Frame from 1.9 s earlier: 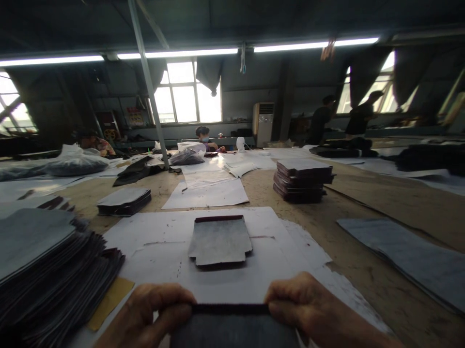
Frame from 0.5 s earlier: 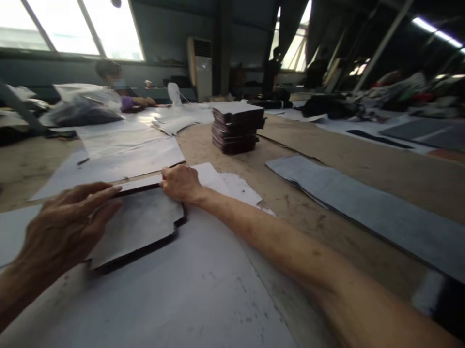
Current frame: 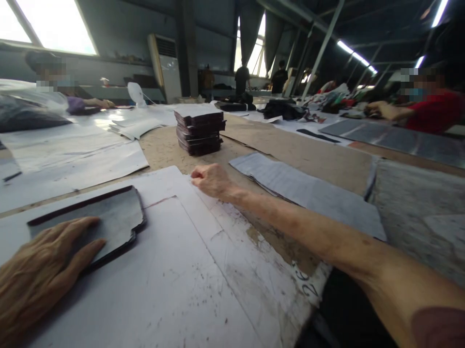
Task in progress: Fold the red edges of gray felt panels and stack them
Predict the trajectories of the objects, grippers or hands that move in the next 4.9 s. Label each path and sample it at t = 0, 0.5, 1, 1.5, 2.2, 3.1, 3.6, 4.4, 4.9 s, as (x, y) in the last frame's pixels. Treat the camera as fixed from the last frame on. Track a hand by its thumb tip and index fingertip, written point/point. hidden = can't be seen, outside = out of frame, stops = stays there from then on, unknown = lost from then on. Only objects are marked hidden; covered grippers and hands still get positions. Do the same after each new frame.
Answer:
gray felt panel with red edge: (345, 211) (345, 211) (366, 206) (380, 208) (377, 208) (385, 203) (411, 188) (270, 326) outside
right hand: (192, 179)/(195, 176) (329, 223)/(322, 211) (332, 219)/(333, 222) (331, 223)/(331, 224) (328, 216)/(329, 216) (337, 211)/(335, 216) (432, 149)/(420, 157) outside (189, 292)/(164, 275)

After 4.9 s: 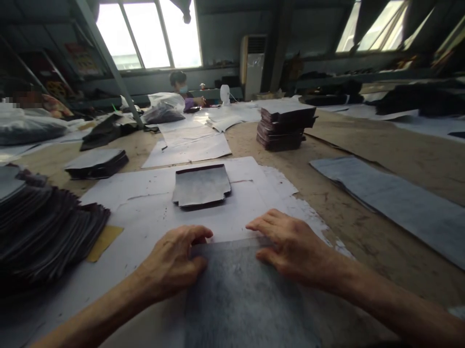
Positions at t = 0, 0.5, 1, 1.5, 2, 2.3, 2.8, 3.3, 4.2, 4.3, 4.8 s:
gray felt panel with red edge: (243, 295) (242, 293) (238, 293) (240, 305) (242, 315) (243, 317) (248, 313) (255, 304) (258, 294) stops
left hand: (201, 256)/(215, 237) (214, 245)/(232, 245) (217, 255)/(231, 253) (217, 256)/(233, 253) (209, 255)/(228, 254) (204, 256)/(224, 253) (210, 262)/(223, 260) (218, 247)/(230, 234) (259, 246)/(274, 244) (259, 246)/(274, 247) (255, 257)/(277, 245)
right hand: (263, 250)/(247, 229) (258, 244)/(247, 243) (260, 255)/(245, 252) (253, 260)/(243, 264) (265, 262)/(249, 266) (263, 261)/(249, 267) (276, 241)/(263, 232) (297, 261)/(275, 253) (296, 260)/(275, 253) (295, 260)/(275, 252) (296, 253)/(279, 249)

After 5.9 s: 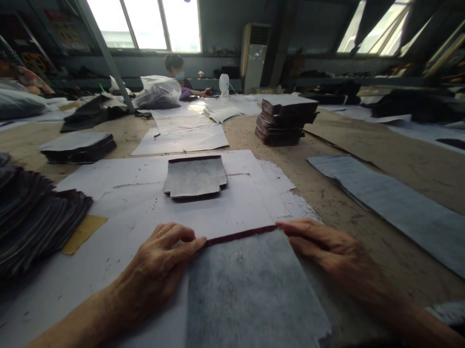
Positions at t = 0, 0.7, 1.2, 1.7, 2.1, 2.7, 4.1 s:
gray felt panel with red edge: (251, 290) (245, 291) (223, 289) (223, 279) (223, 279) (226, 284) (215, 287)
left hand: (188, 249)/(210, 241) (191, 247)/(214, 241) (192, 251)/(213, 243) (183, 284)/(201, 265) (184, 287)/(199, 268) (184, 283)/(202, 268) (187, 251)/(194, 253)
right hand: (288, 237)/(274, 228) (283, 239)/(253, 233) (231, 240)/(215, 245) (225, 242)/(200, 234) (221, 249)/(196, 243) (232, 238)/(209, 232) (213, 231)/(210, 236)

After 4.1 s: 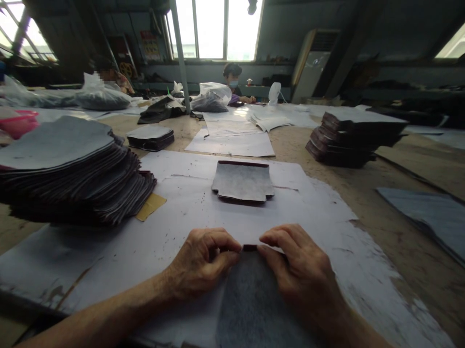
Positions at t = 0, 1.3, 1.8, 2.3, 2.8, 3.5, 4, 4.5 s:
gray felt panel with red edge: (265, 300) (268, 314) (271, 313) (270, 311) (270, 313) (265, 303) (245, 271) (257, 248)
left hand: (238, 252)/(242, 256) (240, 259)/(248, 267) (234, 258)/(243, 265) (236, 258)/(242, 267) (239, 259)/(244, 268) (233, 251)/(240, 251) (229, 251)/(233, 258) (227, 213)/(220, 222)
right hand: (266, 242)/(263, 246) (266, 256)/(256, 261) (267, 255)/(250, 246) (254, 255)/(247, 256) (254, 257)/(248, 261) (262, 247)/(260, 261) (268, 258)/(269, 274) (305, 232)/(316, 251)

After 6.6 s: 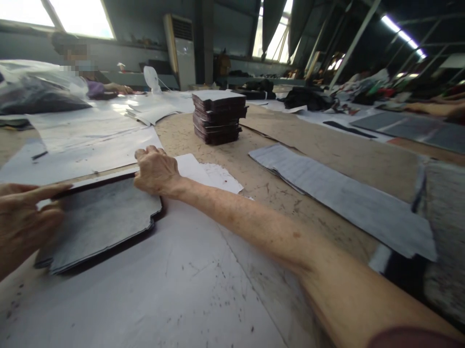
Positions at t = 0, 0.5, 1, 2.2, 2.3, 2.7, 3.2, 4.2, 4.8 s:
gray felt panel with red edge: (392, 222) (392, 222) (391, 219) (339, 239) (324, 239) (333, 233) (319, 228) (312, 225) (321, 201)
overlapping row of gray felt panels: (316, 180) (316, 180) (316, 180) (267, 187) (259, 185) (266, 189) (272, 210) stops
right hand: (136, 173)/(137, 159) (290, 166)/(293, 163) (382, 199)/(379, 191) (317, 221)/(311, 211) (310, 225)/(304, 213) (299, 263)/(295, 251) (309, 265)/(308, 278) (313, 228)/(311, 239) (329, 173)/(331, 177)

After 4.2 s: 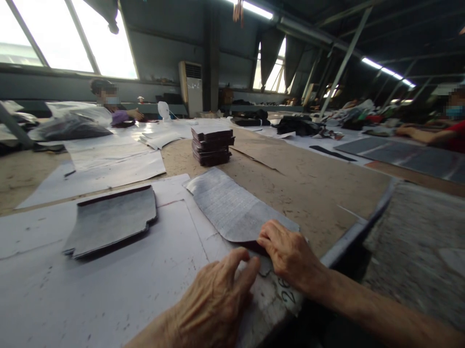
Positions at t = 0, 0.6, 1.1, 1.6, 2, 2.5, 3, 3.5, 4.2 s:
gray felt panel with red edge: (258, 227) (277, 212) (240, 251) (167, 328) outside outside outside outside outside
left hand: (246, 291)/(261, 260) (233, 265)/(239, 247) (232, 267)/(234, 240) (128, 319)/(143, 283) outside/(95, 331) (115, 313)/(127, 292) (156, 282)/(171, 279) (151, 288)/(174, 279) (156, 290)/(177, 278)
right hand: (264, 231)/(264, 241) (288, 190)/(291, 194) unknown

